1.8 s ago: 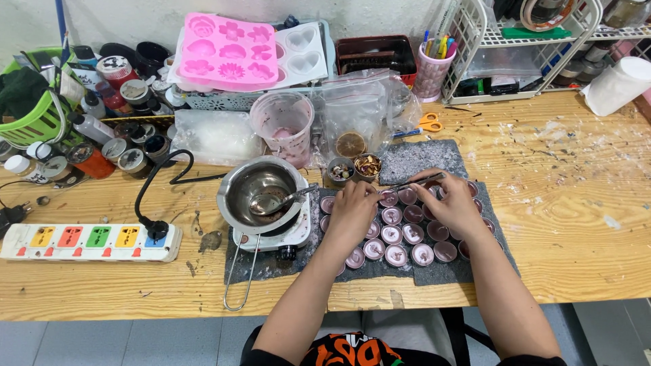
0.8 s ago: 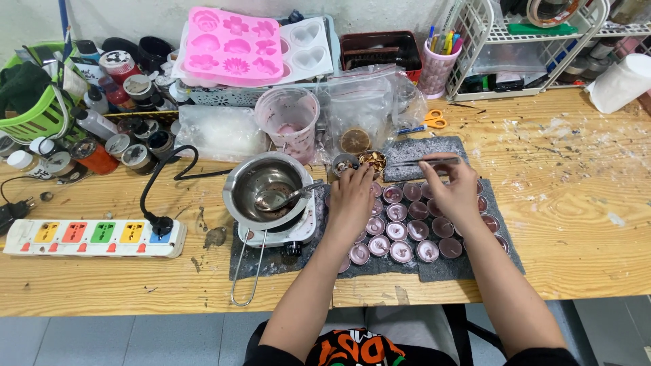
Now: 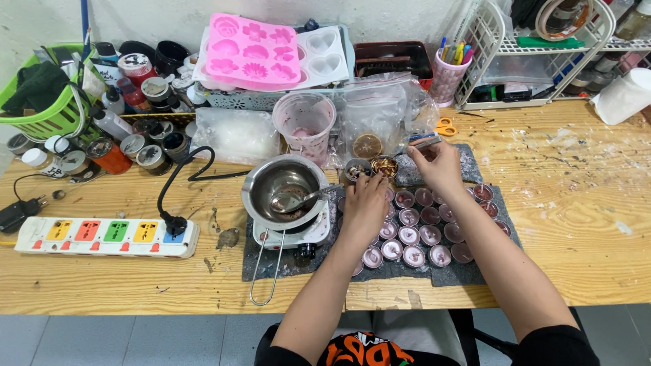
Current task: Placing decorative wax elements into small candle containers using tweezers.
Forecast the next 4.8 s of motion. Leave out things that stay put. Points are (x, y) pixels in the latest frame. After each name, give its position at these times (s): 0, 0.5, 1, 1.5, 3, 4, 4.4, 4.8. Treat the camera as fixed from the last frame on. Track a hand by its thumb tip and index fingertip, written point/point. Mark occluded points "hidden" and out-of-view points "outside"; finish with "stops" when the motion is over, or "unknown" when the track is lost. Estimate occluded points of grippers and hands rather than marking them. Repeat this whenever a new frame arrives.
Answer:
metal tweezers: (417, 145) (431, 144) (482, 169) (473, 192) (446, 204) (416, 164) (426, 161) (426, 163)
small yellow dried petal: hidden hidden (431, 177) (430, 209) (414, 218) stops
left hand: (386, 203)/(384, 179) (387, 202)/(385, 179) (392, 201)/(395, 187) (414, 227)/(415, 218) (410, 218)/(406, 212) (382, 196)/(377, 179) (382, 197)/(377, 180) (384, 197)/(379, 174)
right hand: (411, 150)/(412, 149) (424, 147)/(423, 145) (477, 171)/(477, 166) (468, 196)/(470, 188) (443, 211)/(443, 203) (411, 169)/(414, 161) (422, 165)/(423, 161) (425, 165)/(426, 161)

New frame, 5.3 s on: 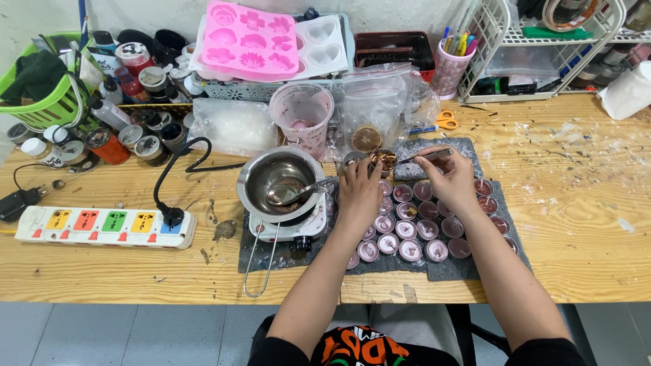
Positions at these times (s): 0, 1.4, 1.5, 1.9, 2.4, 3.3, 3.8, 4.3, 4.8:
metal tweezers: (421, 157) (443, 205) (438, 207) (427, 200) (429, 198) (431, 196) (425, 199) stops
left hand: (380, 191)/(378, 163) (384, 218)/(385, 212) (384, 219)/(384, 213) (387, 217)/(386, 213) (381, 221)/(379, 215) (379, 223)/(378, 220) stops
right hand: (419, 160)/(422, 156) (442, 211)/(441, 204) (437, 214)/(436, 205) (422, 206)/(420, 203) (424, 207)/(420, 200) (424, 204)/(424, 199) (422, 206)/(420, 200) stops

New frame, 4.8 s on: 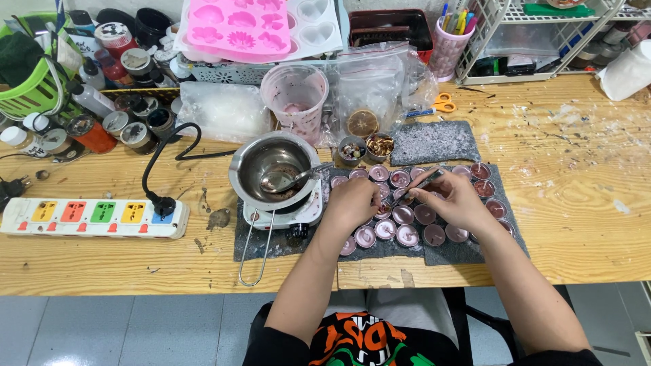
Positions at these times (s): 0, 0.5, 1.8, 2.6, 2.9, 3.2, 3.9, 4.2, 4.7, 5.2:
metal tweezers: (417, 187) (418, 186) (416, 196) (416, 195) (419, 194) (441, 146) (420, 120) (418, 121) (448, 125) (465, 194)
small orange dried petal: hidden hidden hidden hidden hidden hidden hidden hidden (402, 136) (420, 201)
left hand: (373, 209)/(373, 205) (371, 206)/(372, 203) (379, 211)/(378, 205) (377, 210)/(379, 203) (378, 210)/(380, 203) (379, 188)/(376, 169) (376, 180)/(375, 153) (376, 180)/(376, 154) (380, 175)/(377, 150) (401, 213)/(400, 206)
right hand: (414, 194)/(410, 188) (416, 193)/(413, 185) (417, 202)/(413, 195) (416, 202)/(412, 193) (418, 201)/(414, 193) (434, 154)/(436, 145) (415, 122)/(416, 118) (412, 123)/(412, 118) (445, 129)/(447, 122) (463, 200)/(466, 190)

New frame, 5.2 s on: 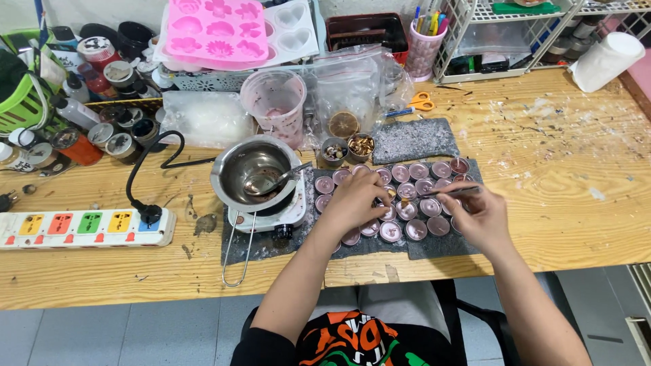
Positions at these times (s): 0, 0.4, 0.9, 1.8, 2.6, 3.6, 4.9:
metal tweezers: (446, 193) (427, 205) (423, 210) (451, 187) (394, 126) (456, 207) (432, 222)
small orange dried petal: (404, 202) (392, 212) stops
small golden-brown dried petal: hidden hidden hidden hidden hidden (411, 221) (399, 230)
left hand: (385, 214)/(385, 207) (383, 212)/(383, 206) (383, 212)/(383, 206) (384, 208)/(385, 200) (363, 184)/(360, 161) (398, 237)/(400, 226) (394, 237)/(393, 231)
right hand: (444, 198)/(447, 189) (425, 211)/(425, 199) (423, 216)/(423, 207) (436, 193)/(437, 185) (387, 128)/(388, 124) (458, 209)/(458, 201) (429, 229)/(426, 218)

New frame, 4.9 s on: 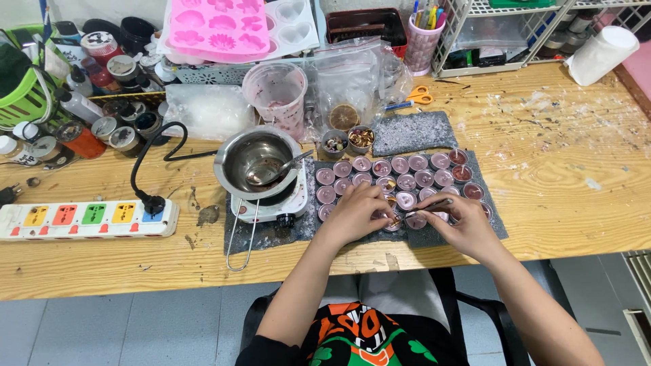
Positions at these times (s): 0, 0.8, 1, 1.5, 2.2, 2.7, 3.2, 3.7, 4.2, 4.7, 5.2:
metal tweezers: (425, 208) (379, 136) (378, 131) (389, 124) (419, 130) (435, 179) (410, 200) (405, 207) (405, 206) (404, 206) (394, 138)
amber dried petal: hidden hidden hidden hidden (377, 144) (391, 191) (376, 215) (375, 215) stops
left hand: (388, 225)/(388, 219) (355, 178)/(349, 150) (356, 181)/(350, 151) (355, 180)/(352, 155) (370, 201)/(368, 195) (370, 218)/(370, 212) (365, 219)/(365, 212) (364, 219)/(364, 213) (364, 219)/(364, 214) (364, 220)/(364, 213) (364, 192)/(359, 172)
right hand: (423, 215)/(420, 205) (375, 142)/(375, 133) (372, 137)/(373, 128) (381, 129)/(384, 124) (418, 133)/(422, 128) (437, 183)/(440, 174) (409, 205)/(409, 197) (402, 213)/(400, 205) (401, 213)/(399, 205) (400, 213)/(398, 203) (395, 142)/(398, 134)

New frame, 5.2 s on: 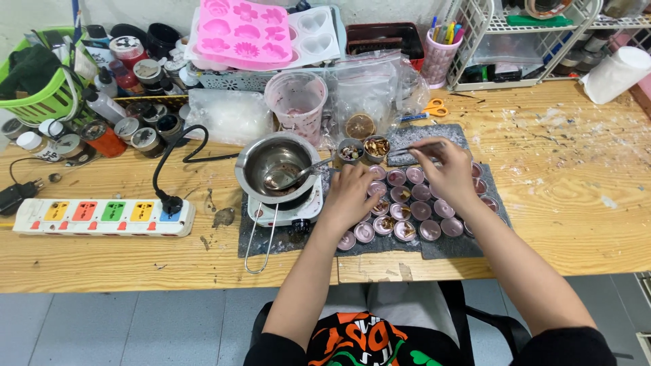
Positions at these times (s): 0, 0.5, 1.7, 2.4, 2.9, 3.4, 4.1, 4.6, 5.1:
metal tweezers: (412, 148) (397, 137) (462, 189) (456, 196) (462, 167) (393, 140) (443, 142) (475, 171) (467, 166)
tiny golden dried petal: hidden hidden hidden hidden hidden hidden (401, 158) (436, 189) (434, 190)
left hand: (379, 200)/(375, 180) (376, 193)/(373, 171) (420, 213)/(417, 206) (419, 212)/(417, 204) (390, 182)/(387, 175) (377, 179)/(370, 158) (381, 178)/(380, 162) (418, 194)/(422, 185) (423, 196)/(423, 191)
right hand: (413, 152)/(417, 145) (392, 143)/(394, 137) (461, 192)/(466, 184) (454, 202)/(457, 191) (455, 177)/(458, 165) (388, 145)/(386, 136) (443, 144)/(447, 136) (475, 173)/(482, 161) (462, 171)/(468, 160)

